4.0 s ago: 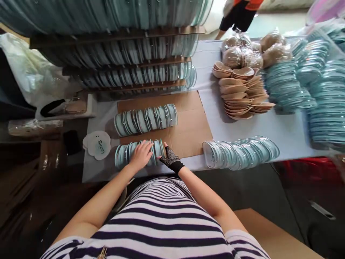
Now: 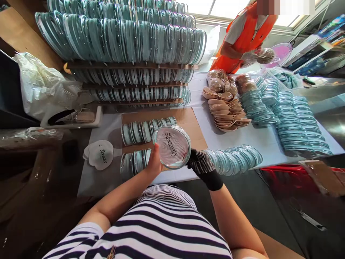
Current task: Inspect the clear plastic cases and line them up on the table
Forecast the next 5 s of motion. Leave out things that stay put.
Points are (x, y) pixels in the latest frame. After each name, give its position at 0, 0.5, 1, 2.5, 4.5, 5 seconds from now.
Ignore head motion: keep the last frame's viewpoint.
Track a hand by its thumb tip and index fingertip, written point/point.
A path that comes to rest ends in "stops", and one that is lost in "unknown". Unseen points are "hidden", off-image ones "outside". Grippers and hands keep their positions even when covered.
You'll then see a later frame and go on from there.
clear round case with teal trim: (171, 147) (172, 147) (185, 162) (206, 163) stops
clear round case with teal trim: (149, 159) (149, 159) (149, 159) (151, 159) (176, 166) (155, 141)
right hand: (184, 157)/(183, 159) (193, 160)/(194, 172) (215, 163)/(174, 154) (154, 164)/(157, 151) unknown

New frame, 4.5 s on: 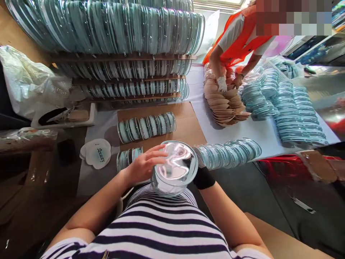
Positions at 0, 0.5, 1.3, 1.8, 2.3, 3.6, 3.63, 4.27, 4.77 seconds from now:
clear round case with teal trim: (174, 168) (150, 140) (197, 143) (196, 157) (187, 161) (187, 161) (187, 161) (187, 161) hidden
clear round case with teal trim: (136, 157) (136, 157) (136, 157) (136, 157) (142, 156) (160, 158) (160, 158) (158, 159) (161, 163)
left hand: (161, 170)/(167, 165) (143, 146)/(144, 139) (175, 147)/(171, 141) (140, 150)/(135, 143) (132, 158)/(133, 152) (146, 165)/(156, 152) (146, 164)/(154, 151) (147, 157)/(146, 138) (139, 172)/(140, 164)

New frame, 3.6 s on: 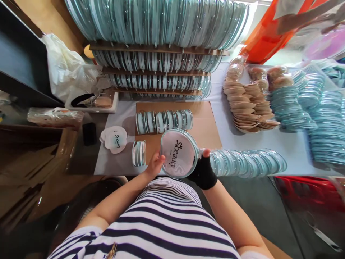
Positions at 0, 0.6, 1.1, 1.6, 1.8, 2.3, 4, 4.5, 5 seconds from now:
clear round case with teal trim: (179, 153) (179, 153) (187, 157) (180, 150) (173, 155) (198, 159) (207, 159) stops
clear round case with teal trim: (139, 153) (139, 153) (139, 153) (139, 153) (139, 153) (139, 153) (178, 158) (173, 153) (181, 156)
left hand: (164, 156)/(171, 146) (166, 149)/(165, 131) (160, 162)/(165, 155) (158, 162)/(159, 161) (159, 159)/(162, 144) (133, 142)/(128, 136) (160, 152)/(166, 137) (157, 153)/(158, 147) unknown
right hand: (203, 149)/(173, 152) (178, 185)/(165, 148) (181, 182)/(172, 160) (190, 165)/(184, 152) (184, 175)/(185, 154) (193, 161)/(199, 151) (200, 148)/(170, 153) (184, 174)/(178, 164) (178, 164)/(180, 151)

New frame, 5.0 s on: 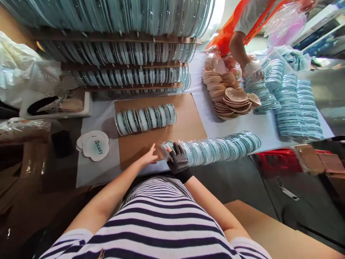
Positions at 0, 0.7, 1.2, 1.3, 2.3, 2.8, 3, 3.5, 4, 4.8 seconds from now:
clear round case with teal trim: (168, 152) (183, 149) stops
right hand: (167, 160)/(167, 148) (200, 149)/(203, 144) (174, 111)/(176, 110) (172, 110)/(173, 111) (120, 116)/(123, 116) (134, 140)/(134, 139) (133, 128)/(137, 129) (132, 113)/(132, 113) (142, 136)/(143, 137) (145, 112)/(146, 115)

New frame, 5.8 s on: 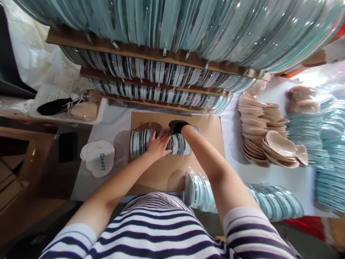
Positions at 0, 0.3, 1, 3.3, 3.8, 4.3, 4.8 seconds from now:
left hand: (170, 150)/(172, 135) (170, 149)/(172, 136) (176, 152)/(179, 135) (195, 147)/(195, 133) stops
right hand: (166, 129)/(169, 126) (172, 139)/(171, 137) (186, 140)/(184, 139) unknown

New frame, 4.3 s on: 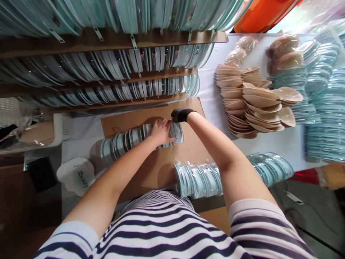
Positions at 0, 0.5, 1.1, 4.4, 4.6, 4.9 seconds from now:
clear round case with teal trim: (177, 132) (177, 132) (177, 132) outside (133, 246) (148, 212)
left hand: (173, 138)/(172, 121) (173, 138)/(171, 123) (172, 138)/(170, 121) outside/(131, 229) unknown
right hand: (175, 121)/(174, 120) (169, 122)/(169, 121) (179, 149)/(180, 149) unknown

